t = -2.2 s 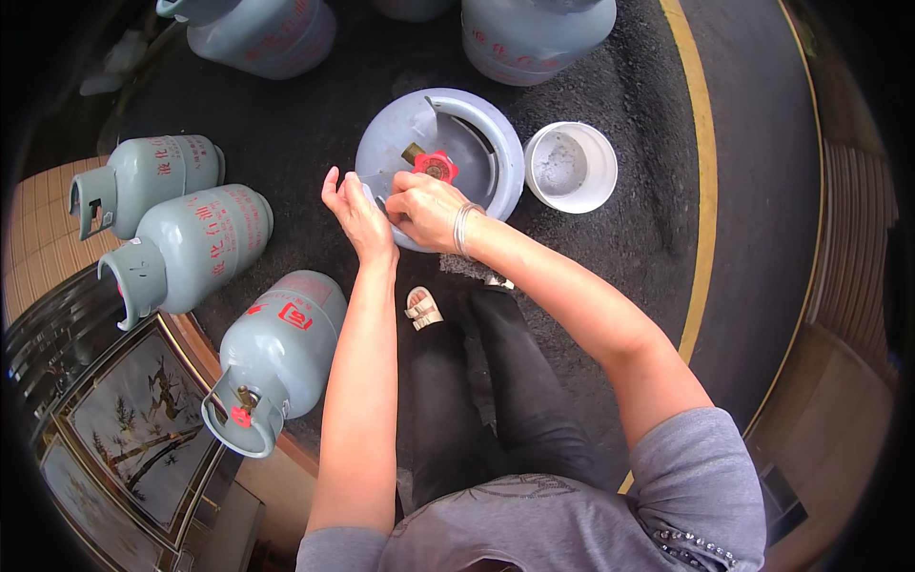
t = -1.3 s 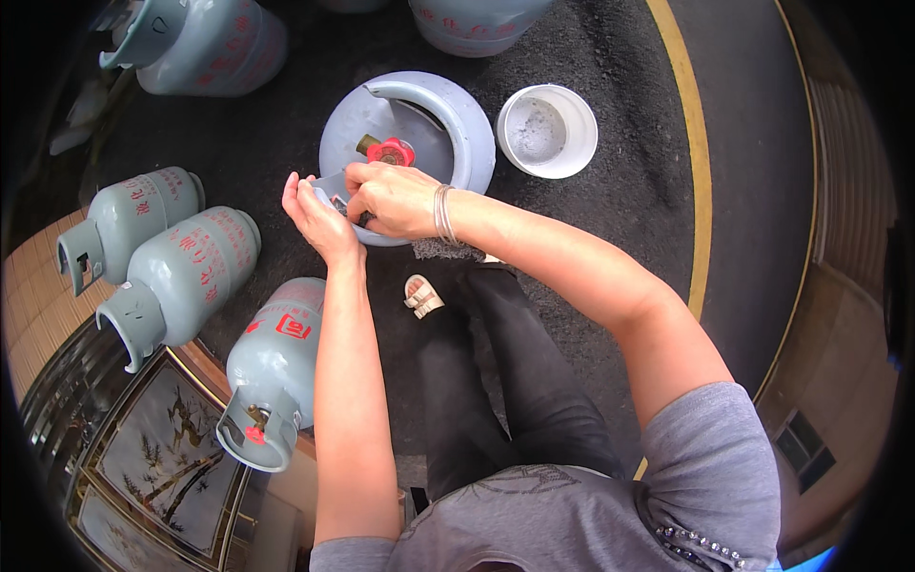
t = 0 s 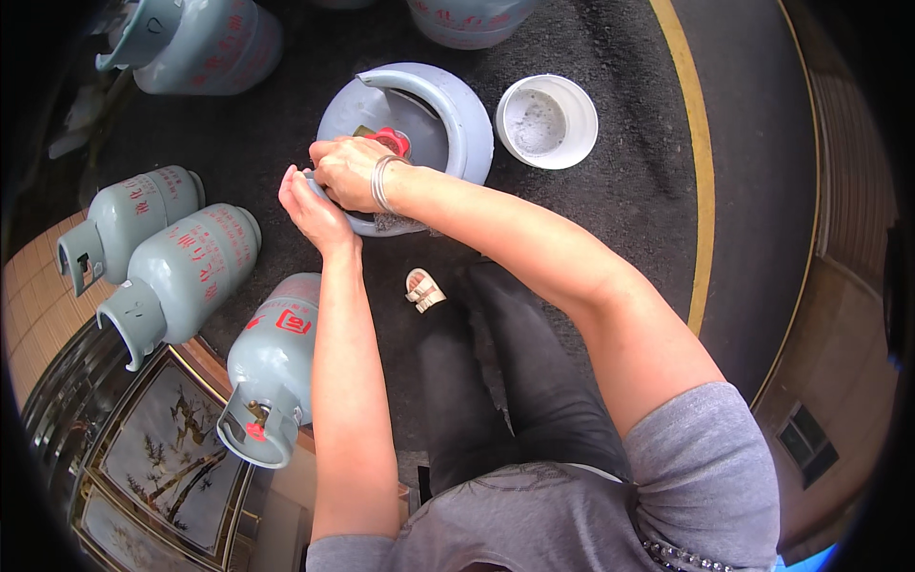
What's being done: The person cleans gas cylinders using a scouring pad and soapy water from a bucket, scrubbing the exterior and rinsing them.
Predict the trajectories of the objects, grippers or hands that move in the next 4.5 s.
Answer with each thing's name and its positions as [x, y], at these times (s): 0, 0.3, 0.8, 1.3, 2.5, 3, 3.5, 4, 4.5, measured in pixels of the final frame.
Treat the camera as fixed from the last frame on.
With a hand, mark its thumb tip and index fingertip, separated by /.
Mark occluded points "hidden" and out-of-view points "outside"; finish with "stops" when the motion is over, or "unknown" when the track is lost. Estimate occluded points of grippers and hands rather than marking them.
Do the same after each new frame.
pale blue-grey gas cylinder with red valve: [406, 143] [395, 148] [399, 146] [399, 144] [391, 146] [385, 147] [390, 146] [379, 174] [361, 189]
steel wool scouring pad: [392, 222] [440, 230] [435, 237] [411, 238] hidden hidden [439, 133] [411, 141] [443, 174]
left hand: [291, 175]/[291, 166] [291, 177]/[290, 168] [290, 179]/[297, 169] [291, 180]/[297, 173] [308, 168]/[306, 165] [330, 163]/[324, 159] [339, 162]/[340, 171] [325, 220]/[326, 238] [332, 248]/[339, 262]
right hand: [332, 194]/[330, 188] [372, 215]/[367, 217] [372, 213]/[358, 214] [348, 205]/[342, 202] [382, 166]/[380, 160] [388, 143]/[387, 136] [439, 139]/[441, 132] [411, 150]/[407, 144] [351, 167]/[352, 153]

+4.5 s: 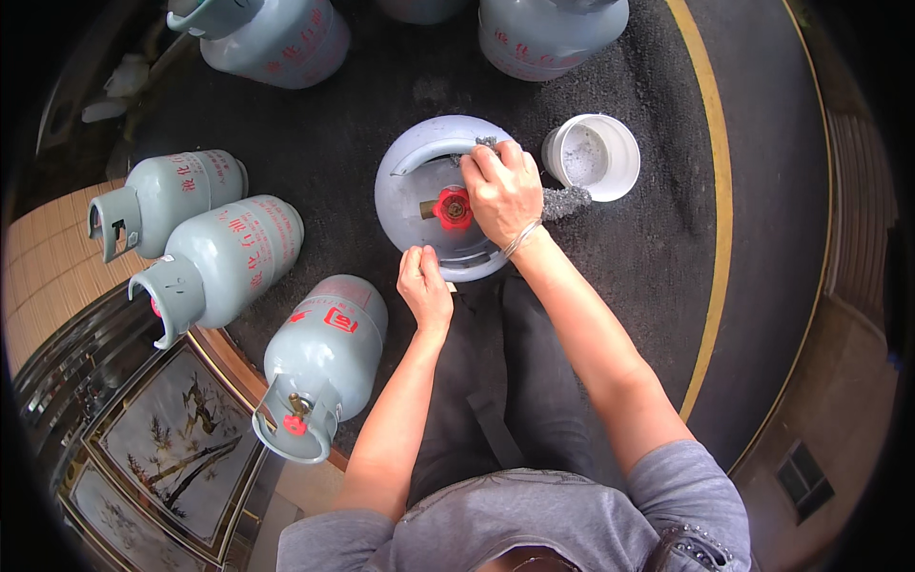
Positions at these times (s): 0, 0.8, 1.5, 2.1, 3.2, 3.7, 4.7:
steel wool scouring pad: [550, 197] [496, 194] [450, 194] [448, 195] [460, 198] [454, 199] [434, 200]
left hand: [427, 247]/[430, 261] [501, 219]/[453, 185] [457, 217]/[439, 179] [456, 216]/[432, 182] [463, 220]/[447, 186] [459, 217]/[437, 184] [453, 216]/[431, 186]
right hand: [470, 176]/[472, 164] [449, 169]/[460, 162] [456, 169]/[458, 156] [445, 170]/[452, 155] [460, 171]/[463, 151] [445, 173]/[446, 156] [446, 174]/[447, 156]

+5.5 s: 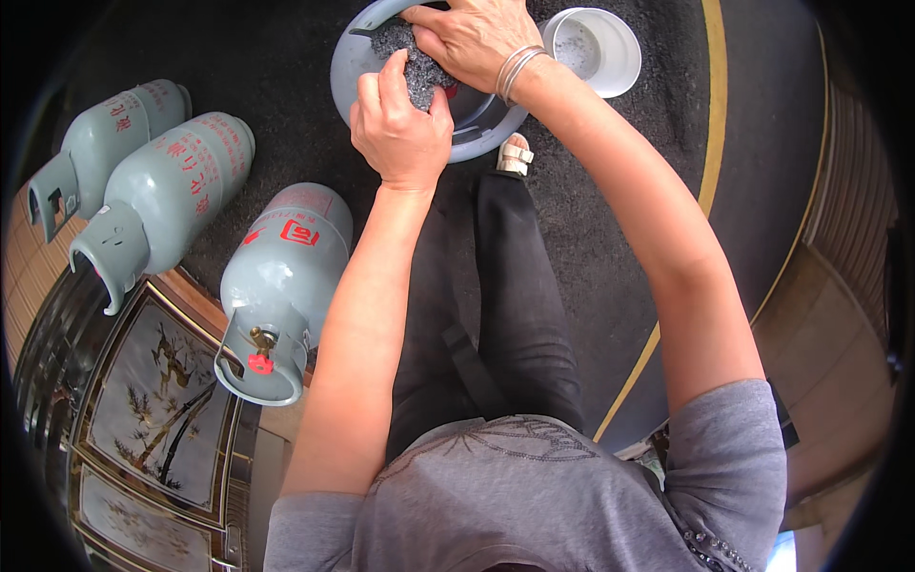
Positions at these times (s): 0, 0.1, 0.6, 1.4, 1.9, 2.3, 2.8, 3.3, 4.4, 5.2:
pale blue-grey gas cylinder with red valve: [425, 77] [425, 77] [425, 77] [425, 77] [425, 77] [431, 73] [430, 78] [416, 86] [440, 126] [408, 133]
steel wool scouring pad: [413, 69] [417, 66] [443, 65] [446, 64] [510, 78] [647, 53] [575, 66] [582, 45] [426, 54] [461, 95]
left hand: [435, 88]/[412, 51] [435, 89]/[409, 53] [449, 95]/[434, 50] [448, 98]/[439, 56] [511, 128]/[500, 80] [501, 46]/[458, 32] [451, 2]/[435, 10] [445, 10]/[417, 22] [516, 132]/[475, 101] [415, 131]/[387, 127]
right hand: [423, 37]/[423, 17] [421, 38]/[417, 19] [464, 33]/[470, 12] [462, 37]/[476, 21] [524, 122]/[571, 53] [650, 55]/[657, 42] [565, 77]/[565, 53] [583, 53]/[577, 30] [436, 69]/[429, 63] [457, 99]/[452, 83]

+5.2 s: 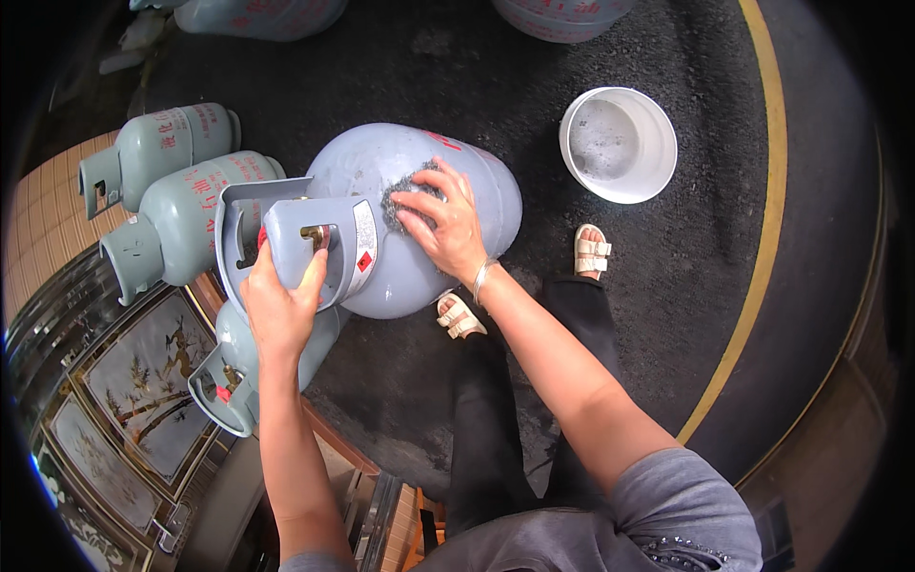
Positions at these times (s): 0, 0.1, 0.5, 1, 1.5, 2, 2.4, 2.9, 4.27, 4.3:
pale blue-grey gas cylinder with red valve: [386, 225] [390, 217] [382, 235] [397, 260] [416, 301] [425, 314] [427, 314] [431, 307] [428, 326] [430, 324]
steel wool scouring pad: [407, 200] [399, 133] [361, 178] [411, 163] [441, 240] [431, 239] [428, 253] [423, 250] [446, 301] [449, 302]
left hand: [317, 252]/[297, 242] [321, 249]/[299, 234] [366, 296]/[332, 268] [401, 354]/[384, 337] [455, 400]/[447, 393] [475, 399]/[462, 398] [469, 408]/[464, 403] [476, 413]/[468, 405] [433, 335]/[435, 313] [432, 330]/[437, 312]
right hand: [402, 205]/[399, 185] [393, 145]/[391, 135] [370, 182]/[364, 172] [412, 185]/[412, 174] [445, 255]/[437, 243] [441, 242]/[429, 237] [435, 256]/[418, 260] [429, 259]/[411, 265] [452, 281]/[447, 278] [454, 282]/[446, 279]

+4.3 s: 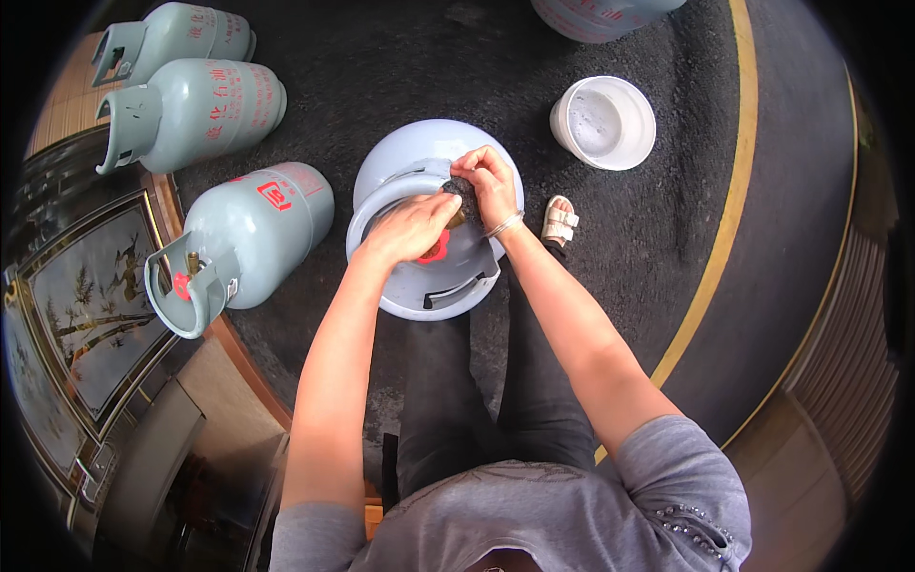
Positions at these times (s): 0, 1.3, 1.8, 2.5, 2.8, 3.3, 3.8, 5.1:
steel wool scouring pad: [460, 192] [462, 184] [439, 173] [433, 169] [429, 176] [421, 188] [436, 167] [405, 203]
left hand: [449, 204]/[445, 202] [372, 212]/[355, 202] [371, 214]/[354, 205] [369, 211]/[351, 205] [364, 212]/[347, 205] [364, 211]/[346, 204] [367, 211]/[352, 208] [372, 207]/[357, 205]
right hand: [469, 174]/[464, 169] [391, 223]/[404, 197] [390, 224]/[406, 187] [390, 227]/[402, 188] [384, 237]/[392, 194] [377, 224]/[374, 189] [395, 212]/[420, 175] [415, 257]/[396, 227]

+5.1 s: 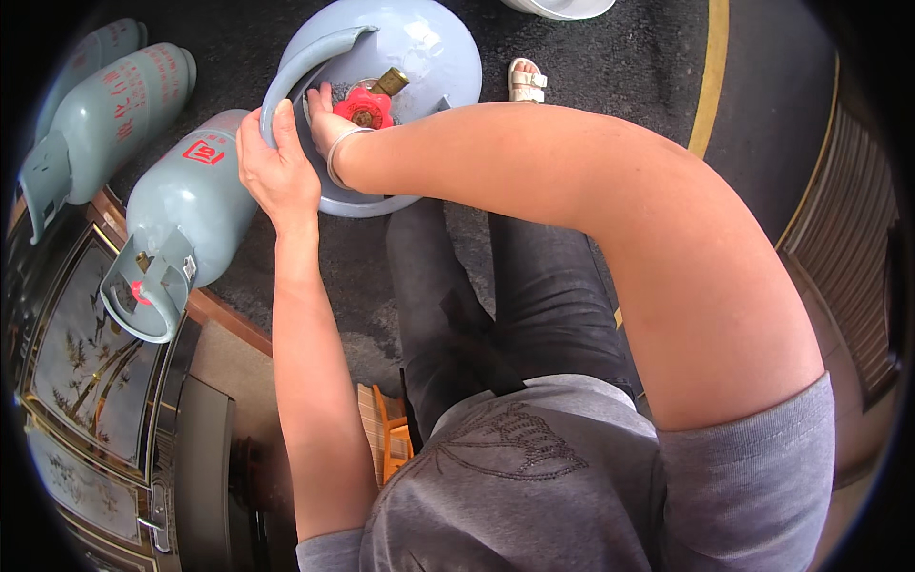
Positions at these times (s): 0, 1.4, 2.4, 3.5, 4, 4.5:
pale blue-grey gas cylinder with red valve: [377, 97] [356, 26] outside outside outside outside
steel wool scouring pad: [340, 92] hidden [267, 9] hidden hidden hidden
left hand: [291, 101]/[277, 108] [242, 33]/outside [223, 10]/[209, 22] outside/[221, 9] outside/[215, 8] outside/[217, 5]
right hand: [368, 147]/[338, 121] [336, 86]/[312, 66] [268, 67]/[266, 32] [285, 90]/[266, 66] [310, 77]/[273, 69] [306, 61]/[274, 45]

